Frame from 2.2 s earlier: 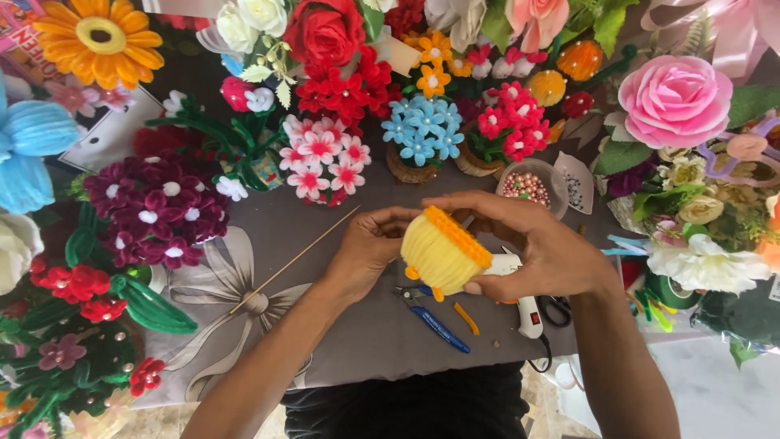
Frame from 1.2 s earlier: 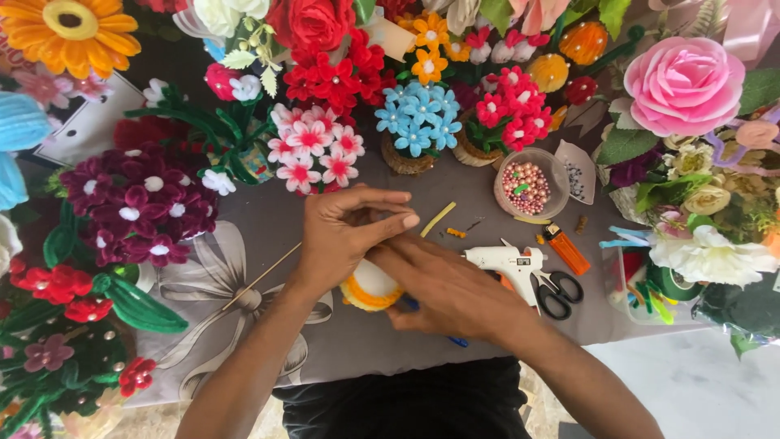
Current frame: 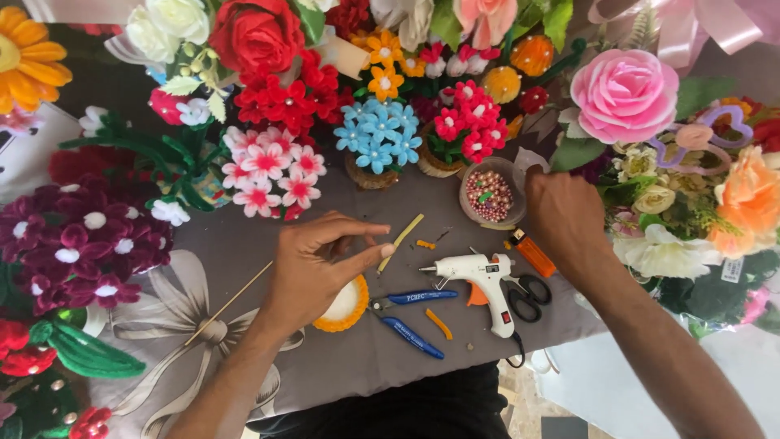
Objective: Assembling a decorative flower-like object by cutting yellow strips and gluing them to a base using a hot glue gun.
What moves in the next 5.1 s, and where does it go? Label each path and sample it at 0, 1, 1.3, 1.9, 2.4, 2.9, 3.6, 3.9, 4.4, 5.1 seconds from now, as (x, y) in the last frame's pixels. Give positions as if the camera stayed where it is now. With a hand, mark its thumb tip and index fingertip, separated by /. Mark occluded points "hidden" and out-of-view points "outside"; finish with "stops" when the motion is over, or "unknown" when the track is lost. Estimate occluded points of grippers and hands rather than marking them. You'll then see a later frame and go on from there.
short wooden stick: hidden hidden hidden hidden (395, 314) (391, 315) (385, 315) (384, 315) (381, 313) (377, 313)
left hand: (387, 250)/(387, 230) (382, 246)/(388, 232) (381, 245)/(388, 233) (396, 247)/(401, 233) (432, 274)/(433, 299) (439, 286)/(441, 293) (434, 273)/(436, 282) (431, 273)/(434, 280) (428, 270)/(433, 278) (421, 272)/(427, 272)
right hand: (543, 200)/(545, 202) (557, 169)/(545, 189) (553, 170)/(546, 191) (531, 193)/(542, 192) (433, 293)/(437, 282) (448, 305)/(448, 287) (563, 201)/(566, 211) (565, 200)/(572, 213) (559, 206)/(561, 210) (548, 196)/(542, 208)

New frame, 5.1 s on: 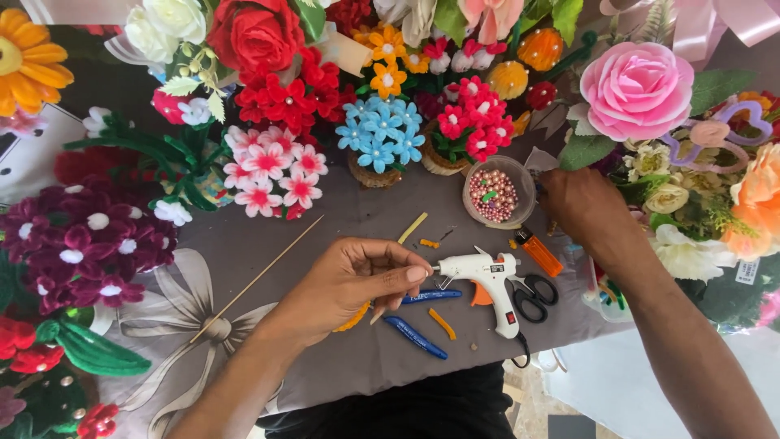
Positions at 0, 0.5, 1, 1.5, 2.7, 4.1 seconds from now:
left hand: (422, 273)/(427, 273) (417, 270)/(428, 273) (408, 264)/(418, 264) (384, 263)/(397, 260) (414, 279)/(420, 275) (434, 279)/(446, 279)
right hand: (556, 194)/(549, 206) (551, 192)/(574, 215) (417, 297)/(426, 300) (397, 292)/(397, 279) (425, 278)/(432, 269) (441, 282)/(451, 279)

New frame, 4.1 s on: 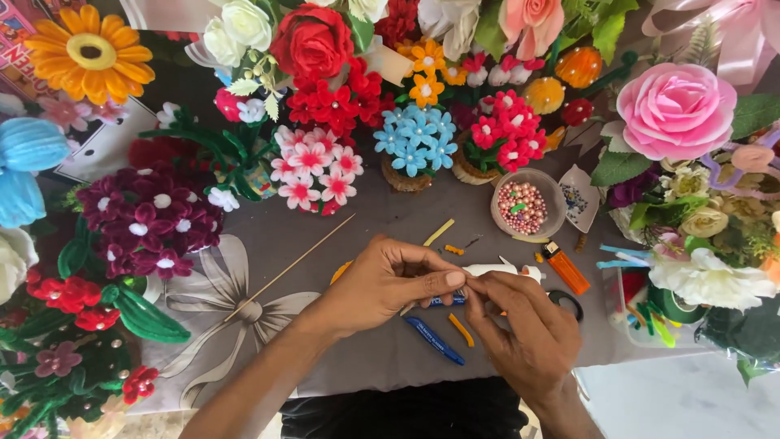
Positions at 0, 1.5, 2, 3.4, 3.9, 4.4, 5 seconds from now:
white hot glue gun: (506, 272) (506, 272) (506, 272) (509, 281) (553, 277) (547, 270) (522, 287)
short wooden stick: (407, 309) (405, 304) (402, 303) (372, 294) (372, 290) hidden hidden
small silver bead: (467, 277) (468, 271) (465, 274) (428, 253) (426, 247) (429, 237) (426, 240)
left hand: (460, 280)/(471, 282) (460, 274)/(468, 275) (459, 278)/(466, 277) (420, 250)/(426, 258) (418, 244)/(424, 250) (424, 234)/(426, 244) (419, 238)/(427, 240)
right hand: (467, 285)/(477, 282) (467, 283)/(476, 273) (470, 288)/(474, 273) (514, 323)/(527, 307) (538, 318)/(525, 308) (535, 286)/(514, 281) (511, 300)/(496, 266)

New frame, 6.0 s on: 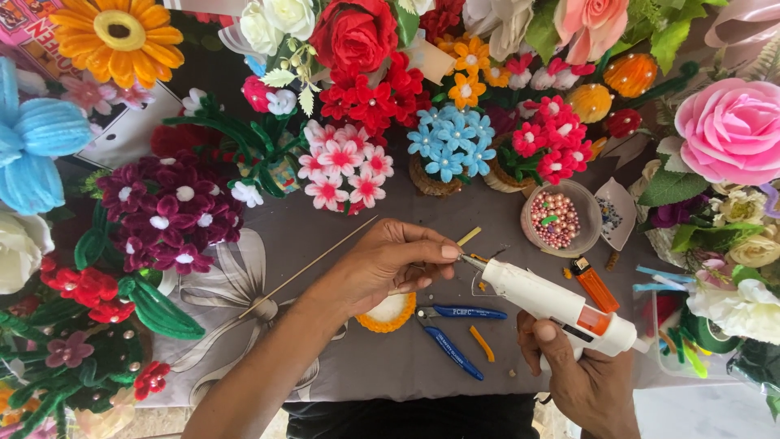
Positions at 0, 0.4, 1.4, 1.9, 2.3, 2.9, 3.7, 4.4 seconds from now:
white hot glue gun: (558, 307) (557, 307) (557, 308) (557, 307) (557, 307) (557, 308) (559, 308) (578, 315)
right hand: (542, 321)/(527, 322) (541, 321)/(526, 313) (540, 323)/(526, 305) (539, 321)/(525, 300) (540, 323)/(527, 291) (538, 323)/(526, 302) (540, 324)/(531, 294) (578, 333)/(554, 296)

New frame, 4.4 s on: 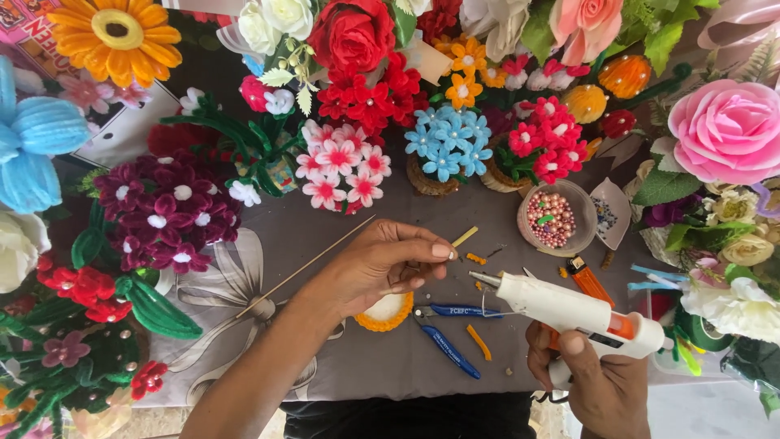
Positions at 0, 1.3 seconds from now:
white hot glue gun: (573, 313) (561, 300)
right hand: (573, 331)/(549, 296) (555, 318)/(533, 282)

